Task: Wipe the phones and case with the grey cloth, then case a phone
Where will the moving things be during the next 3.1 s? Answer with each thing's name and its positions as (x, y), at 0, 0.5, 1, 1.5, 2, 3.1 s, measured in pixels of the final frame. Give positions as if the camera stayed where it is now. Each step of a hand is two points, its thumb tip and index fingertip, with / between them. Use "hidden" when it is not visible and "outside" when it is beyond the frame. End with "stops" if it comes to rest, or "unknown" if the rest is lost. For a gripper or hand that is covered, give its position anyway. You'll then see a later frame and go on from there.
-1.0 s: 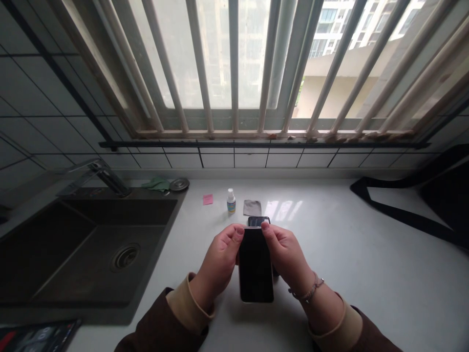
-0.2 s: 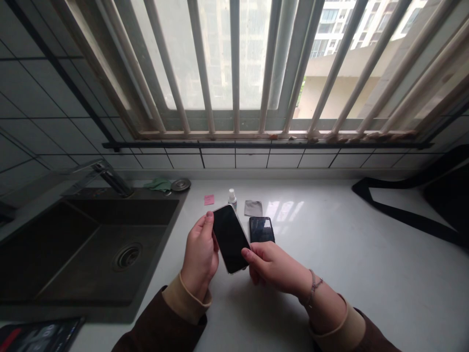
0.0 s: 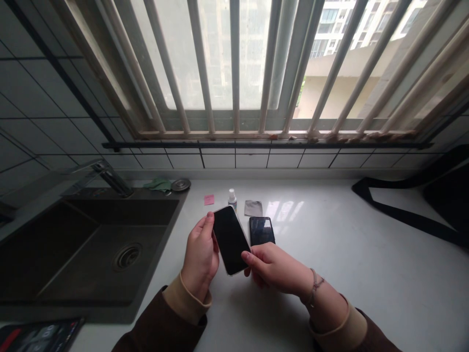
black phone with light-edged case: (231, 240) (230, 238) (238, 225) (258, 253) (240, 261) (226, 252)
left hand: (216, 213)/(219, 215) (214, 212)/(218, 213) (233, 217)/(235, 217) (258, 242)/(255, 232) (257, 252)/(239, 221) (232, 241)/(216, 222)
right hand: (241, 252)/(248, 278) (240, 253)/(253, 278) (245, 238)/(253, 269) (271, 217)/(266, 235) (252, 230)/(255, 248) (256, 199)/(255, 197)

